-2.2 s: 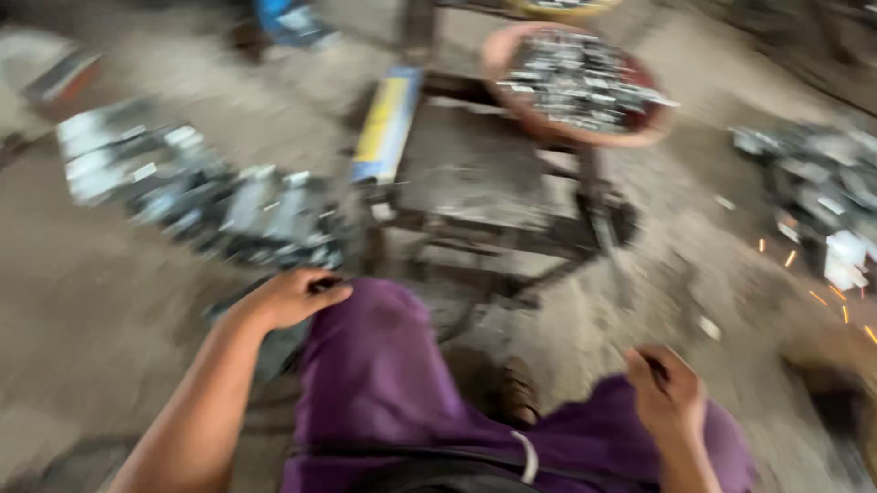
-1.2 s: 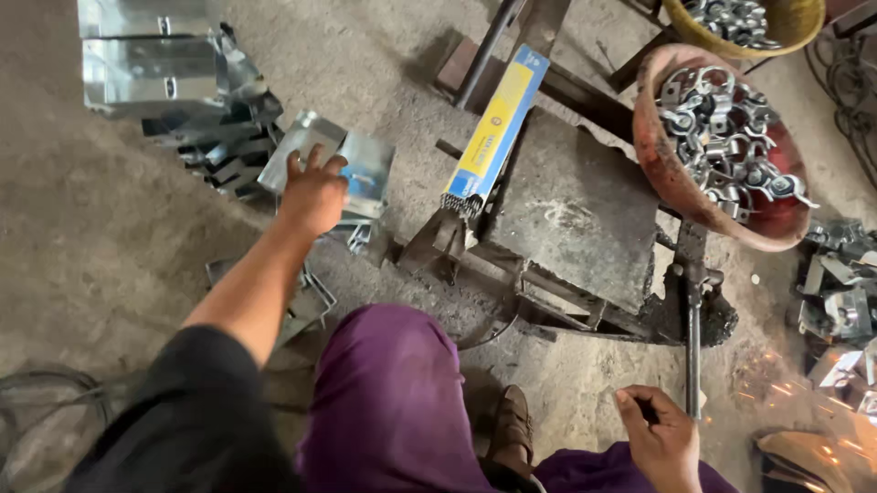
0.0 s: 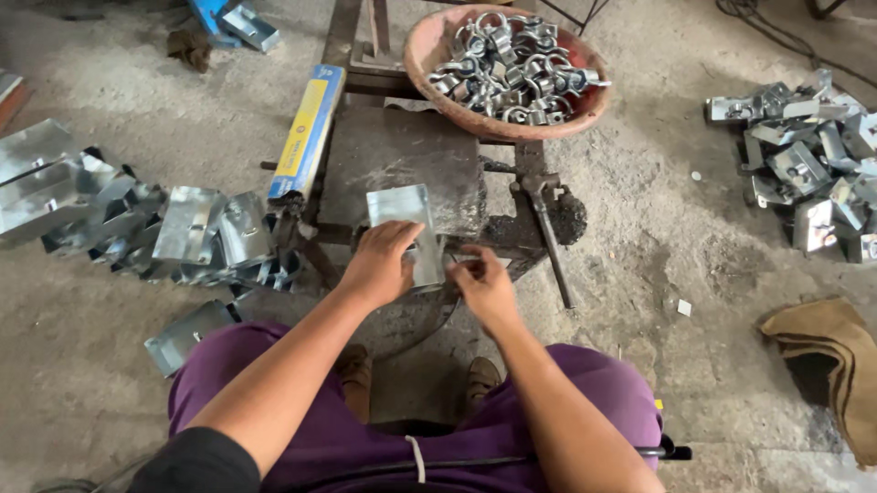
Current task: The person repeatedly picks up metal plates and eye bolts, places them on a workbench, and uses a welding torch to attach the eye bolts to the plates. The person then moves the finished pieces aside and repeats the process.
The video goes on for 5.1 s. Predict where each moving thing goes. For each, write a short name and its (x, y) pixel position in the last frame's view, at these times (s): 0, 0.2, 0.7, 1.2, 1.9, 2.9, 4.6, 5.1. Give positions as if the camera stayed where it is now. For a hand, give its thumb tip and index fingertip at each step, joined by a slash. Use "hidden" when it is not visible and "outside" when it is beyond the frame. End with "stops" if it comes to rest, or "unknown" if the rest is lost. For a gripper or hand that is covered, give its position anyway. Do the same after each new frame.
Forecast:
slotted galvanized metal plate: (407, 236) (408, 258) (423, 245) (410, 239) (410, 239) (410, 239) (422, 251) (426, 255)
steel eye bolt with ring: hidden hidden (464, 73) (461, 72) (474, 260) (445, 249) (421, 225) (423, 229)
metal-handled hammer: (547, 233) (547, 233) (547, 233) (547, 233) (547, 233) (547, 233) (715, 244) (473, 269)
left hand: (406, 260)/(418, 224) (424, 220)/(431, 188) (454, 93)/(456, 59) (459, 82)/(448, 51) (475, 254)/(478, 237) (436, 216)/(443, 219) (421, 203)/(426, 195) (428, 212)/(434, 209)
right hand: (454, 269)/(460, 252) (435, 278)/(443, 260) (443, 274)/(459, 249) (470, 271)/(480, 250) (458, 302)/(459, 303) (474, 278)/(477, 257) (697, 282)/(671, 291) (495, 322)/(508, 325)

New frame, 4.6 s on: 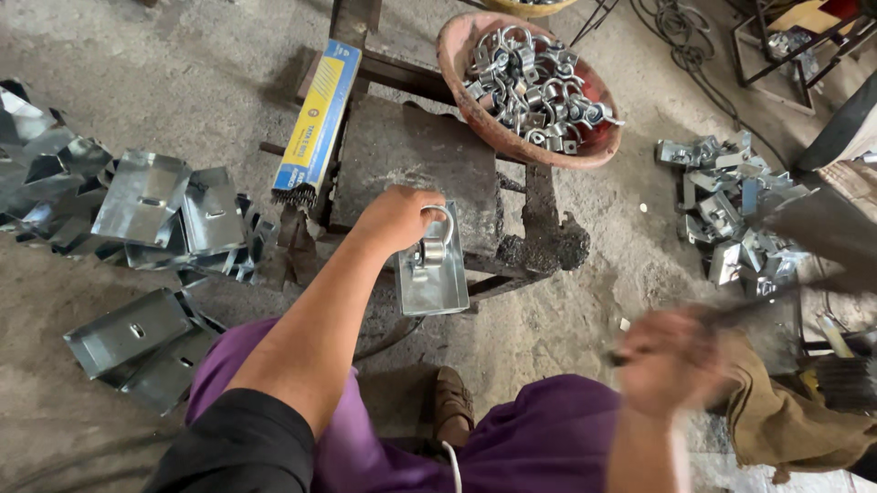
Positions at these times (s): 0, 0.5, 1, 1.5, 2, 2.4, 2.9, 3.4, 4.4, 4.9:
slotted galvanized metal plate: (433, 263) (435, 267) (434, 259) (432, 262) (454, 197) (435, 186) (438, 192) stops
steel eye bolt with ring: (434, 236) (434, 239) (431, 240) (429, 240) (460, 194) (435, 181) (437, 179) (443, 176) stops
metal-handled hammer: (754, 304) (487, 290) (535, 283) (605, 273) (567, 249) (556, 245) (569, 255) stops
black welding electrode holder: hidden hidden hidden hidden hidden hidden hidden hidden (605, 303) (562, 286)
left hand: (439, 214)/(442, 204) (443, 222)/(448, 220) (432, 216)/(432, 195) (421, 216)/(421, 199) (453, 182)/(450, 182) (449, 238)/(444, 218) (439, 181)/(441, 175) (446, 178)/(445, 171) (428, 173)/(430, 168) (438, 175)/(437, 170)
right hand: (716, 331)/(693, 336) (501, 343)/(511, 345) outside (567, 329)/(564, 334) (566, 290)/(575, 274) (542, 286)/(554, 266) (656, 359)/(662, 344) (624, 463)/(601, 461) (606, 290)/(612, 289) (542, 286)/(567, 275)

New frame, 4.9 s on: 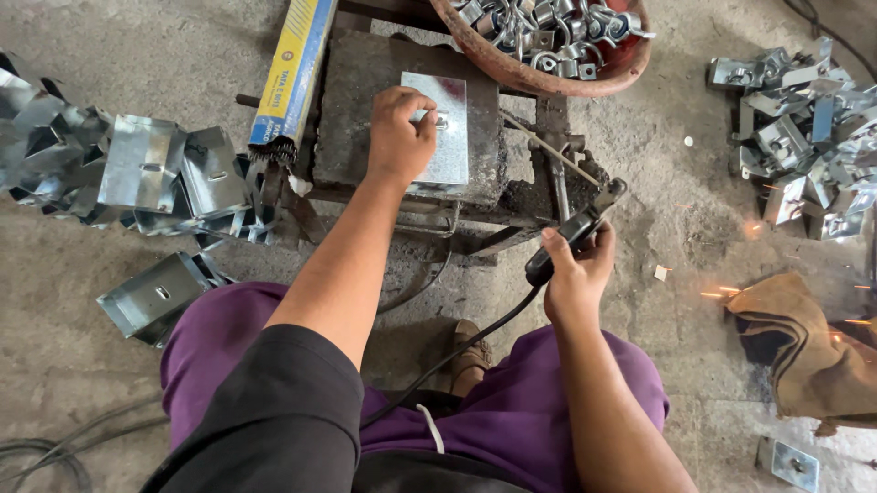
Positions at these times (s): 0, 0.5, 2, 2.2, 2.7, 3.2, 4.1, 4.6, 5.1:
slotted galvanized metal plate: (436, 129) (436, 130) (437, 131) (437, 131) (438, 133) (434, 130) (431, 125) (426, 116) (416, 128)
steel eye bolt with ring: (440, 122) (440, 122) (441, 121) hidden hidden hidden (434, 118) (430, 107) (412, 150)
black welding electrode holder: (575, 233) (544, 233) (536, 234) (535, 230) (530, 231) (526, 231) (566, 212) (575, 208) (595, 221)
left hand: (431, 114)/(430, 109) (427, 112)/(431, 110) (425, 113)/(432, 112) (421, 117)/(432, 110) (422, 114)/(429, 109) (417, 112)/(420, 99) (403, 113)/(377, 96) (459, 172)/(397, 127) (364, 187)/(446, 189)
right hand: (550, 233)/(579, 220) (511, 234)/(548, 211) (503, 238)/(543, 213) (503, 240)/(537, 212) (494, 244)/(537, 209) (492, 244)/(529, 212) (540, 209)/(572, 194) (559, 198)/(582, 189) (597, 204)/(602, 206)

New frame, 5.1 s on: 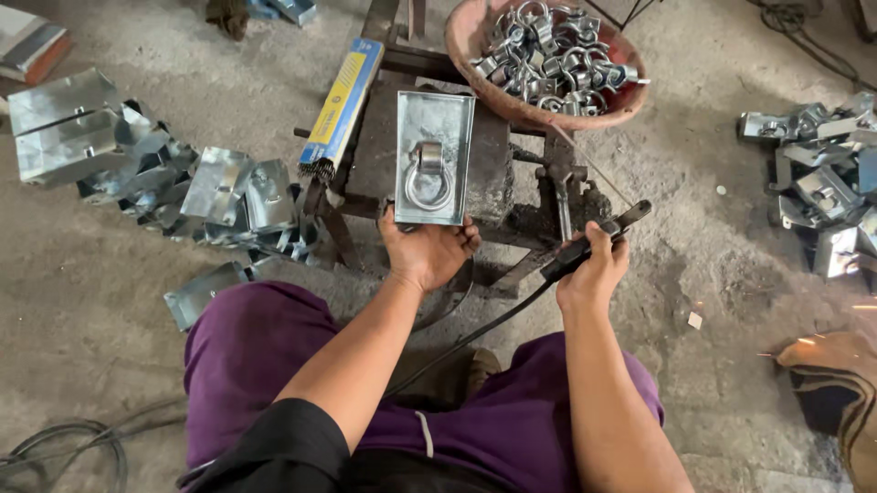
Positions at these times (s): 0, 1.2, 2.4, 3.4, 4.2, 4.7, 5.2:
slotted galvanized metal plate: (433, 157) (444, 179) (445, 179) (443, 178) (452, 182) (460, 180) (460, 180)
steel eye bolt with ring: (429, 175) (448, 177) (446, 179) hidden hidden (466, 175) (466, 175)
black welding electrode holder: (593, 242) (547, 248) (548, 241) (542, 243) (549, 251) (600, 273) (514, 278)
left hand: (389, 205)/(456, 208) (389, 216)/(394, 154) (388, 219)/(393, 143) (385, 221)/(393, 139) (392, 222)/(396, 150) (437, 243)/(411, 180) (508, 339)/(494, 314)
right hand: (594, 226)/(600, 230) (521, 249)/(559, 229) (521, 247)/(544, 228) (517, 249)/(536, 230) (524, 258)/(547, 236) (601, 253)/(610, 242) (501, 286)/(535, 255)

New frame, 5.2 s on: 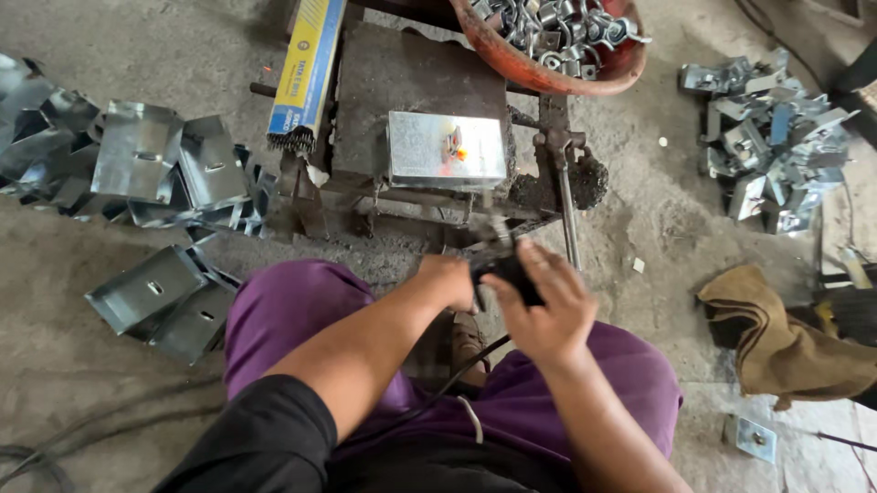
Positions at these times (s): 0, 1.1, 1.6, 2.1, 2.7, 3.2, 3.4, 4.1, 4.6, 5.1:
slotted galvanized metal plate: (447, 148) (447, 148) (447, 148) (447, 148) (447, 148) (447, 148) (447, 148) (538, 164) (744, 272) outside
steel eye bolt with ring: (452, 144) (452, 144) (452, 144) (452, 144) (452, 144) (452, 144) (452, 144) (522, 154) (760, 341) outside
black welding electrode holder: (504, 267) (445, 242) (441, 242) (443, 247) (441, 266) (530, 271) (728, 294) (770, 450) (771, 425) (771, 425)
left hand: (477, 311)/(459, 285) (524, 234)/(536, 242) (507, 262)/(507, 268) (468, 254)/(484, 231) (465, 270)/(472, 246) (489, 324)/(479, 301) (516, 302)/(501, 278) (475, 204)/(483, 110) (652, 285)/(741, 233) outside
right hand: (490, 275)/(526, 243) (455, 260)/(462, 222) (450, 257)/(464, 220) (453, 263)/(467, 226) (454, 278)/(464, 239) (536, 268)/(564, 234) (778, 276)/(742, 252) (755, 438)/(743, 447) outside outside

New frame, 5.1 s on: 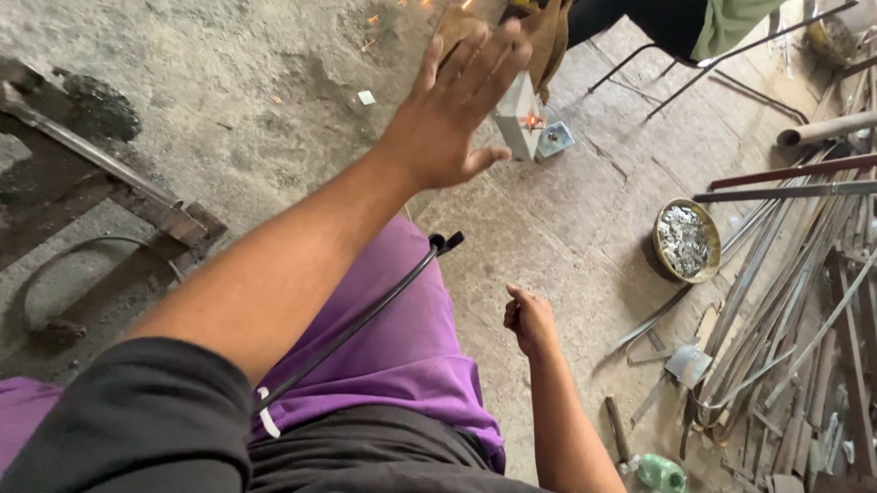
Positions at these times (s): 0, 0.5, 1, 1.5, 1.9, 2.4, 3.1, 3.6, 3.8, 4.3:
slotted galvanized metal plate: (521, 116) (502, 155) stops
slotted galvanized metal plate: outside outside outside outside outside outside outside outside (63, 334) hidden
steel eye bolt with ring: (530, 120) hidden hidden hidden hidden (496, 152) stops
left hand: (503, 161)/(524, 49) (152, 219)/(95, 147) outside outside outside outside outside outside outside outside
right hand: (509, 285)/(512, 302) (439, 225)/(441, 256) (147, 238)/(176, 259) (101, 247)/(131, 258) (99, 230)/(132, 240) outside outside outside outside outside

